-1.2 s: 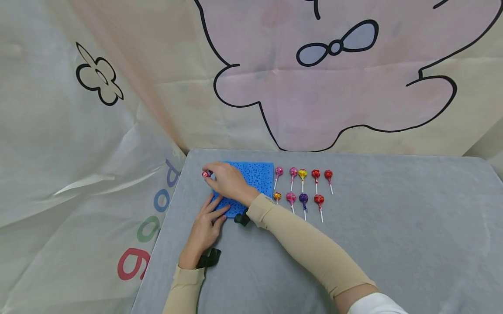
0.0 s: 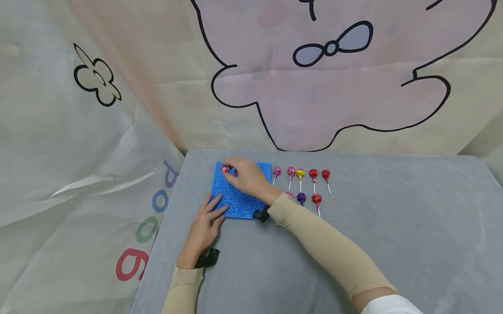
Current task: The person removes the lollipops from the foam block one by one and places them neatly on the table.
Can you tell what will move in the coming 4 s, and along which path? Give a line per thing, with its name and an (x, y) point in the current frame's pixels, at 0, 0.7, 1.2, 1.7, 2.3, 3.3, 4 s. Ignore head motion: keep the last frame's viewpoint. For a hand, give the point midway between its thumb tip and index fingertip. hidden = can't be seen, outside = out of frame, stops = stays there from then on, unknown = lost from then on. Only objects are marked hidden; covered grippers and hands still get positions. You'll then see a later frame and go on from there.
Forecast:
red and white lollipop with yellow stick: (226, 170) (245, 170) (264, 170) (281, 170) (303, 168) (339, 169) hidden
right hand: (224, 170) (245, 171) (265, 170) (282, 170) (305, 167) (343, 167) unknown

